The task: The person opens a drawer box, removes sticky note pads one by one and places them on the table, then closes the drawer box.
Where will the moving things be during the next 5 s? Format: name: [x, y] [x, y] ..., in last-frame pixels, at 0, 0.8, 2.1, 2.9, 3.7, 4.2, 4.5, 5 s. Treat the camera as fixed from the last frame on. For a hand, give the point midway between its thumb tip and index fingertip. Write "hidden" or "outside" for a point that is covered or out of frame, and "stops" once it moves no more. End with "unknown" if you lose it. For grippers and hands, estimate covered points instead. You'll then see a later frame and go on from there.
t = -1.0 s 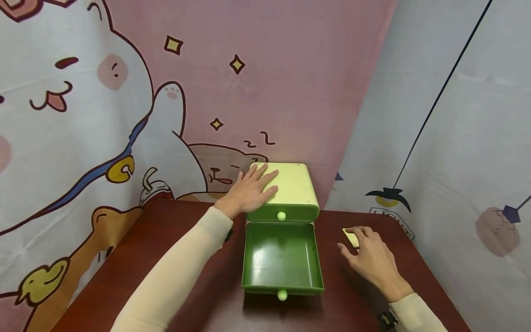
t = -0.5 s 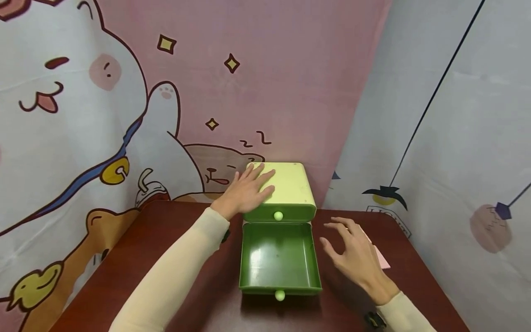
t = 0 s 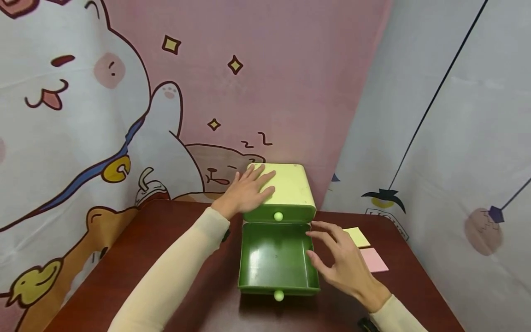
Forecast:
green drawer with round knob: [279, 265] [279, 265] [279, 265] [277, 263] [277, 253] [276, 250] stops
right hand: [313, 243] [288, 271] [274, 298] [278, 297] [279, 278] [277, 272] [276, 272] [278, 267]

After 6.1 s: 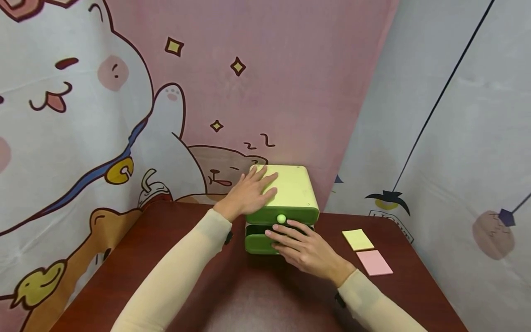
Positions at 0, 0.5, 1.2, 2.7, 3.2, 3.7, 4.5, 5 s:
right hand: [282, 250] [281, 244] [280, 242] [281, 239] [282, 248] [282, 260] [284, 251] [284, 252]

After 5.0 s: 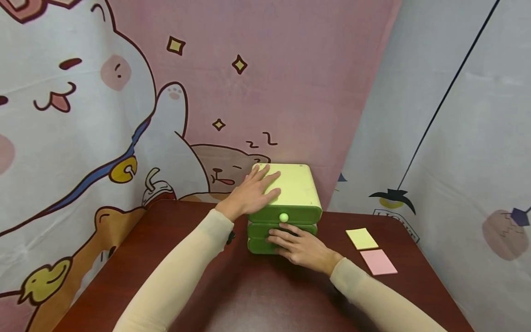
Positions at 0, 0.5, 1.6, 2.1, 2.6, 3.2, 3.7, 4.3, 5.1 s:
green drawer with round knob: [280, 247] [281, 249] [280, 254] [280, 258] [280, 260] [280, 262] [280, 266] [281, 270] [280, 274]
right hand: [286, 251] [285, 253] [283, 261] [282, 269] [278, 273] [280, 275] [279, 280] [279, 287] [278, 295]

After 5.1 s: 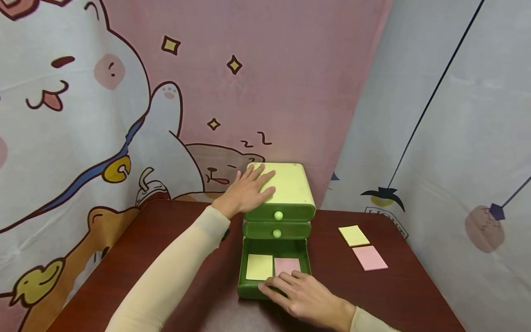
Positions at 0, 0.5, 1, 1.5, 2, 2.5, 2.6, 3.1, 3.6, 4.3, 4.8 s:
right hand: [274, 291] [273, 295] [271, 306] [274, 297] [285, 272] [276, 273] [272, 273] [263, 276] [262, 280] stops

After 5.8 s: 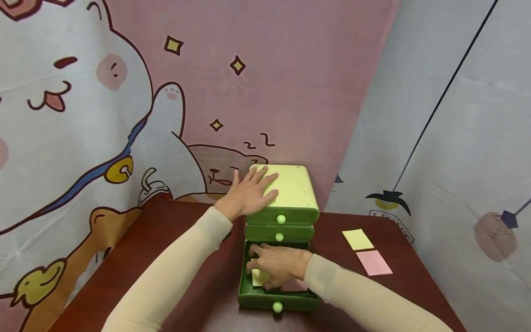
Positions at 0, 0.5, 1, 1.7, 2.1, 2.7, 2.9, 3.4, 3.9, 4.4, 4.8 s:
yellow sticky note pad: [261, 275] [264, 273] [266, 268] [267, 266] [273, 264] [283, 264] [289, 263] [301, 258] [313, 257] [318, 255] [323, 253]
right hand: [261, 284] [264, 281] [267, 275] [264, 270] [270, 268] [282, 271] [288, 268] [302, 265] [314, 263] [320, 261] [325, 258]

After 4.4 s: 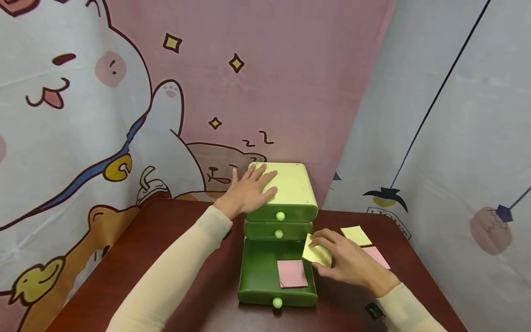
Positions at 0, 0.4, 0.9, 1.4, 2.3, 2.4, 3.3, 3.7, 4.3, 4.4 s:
yellow sticky note pad: [317, 251] [322, 249] [330, 238] [334, 232] [330, 235] stops
right hand: [319, 257] [324, 255] [334, 242] [339, 236] [333, 238] [333, 239] [333, 241] [334, 241] [327, 244] [324, 246]

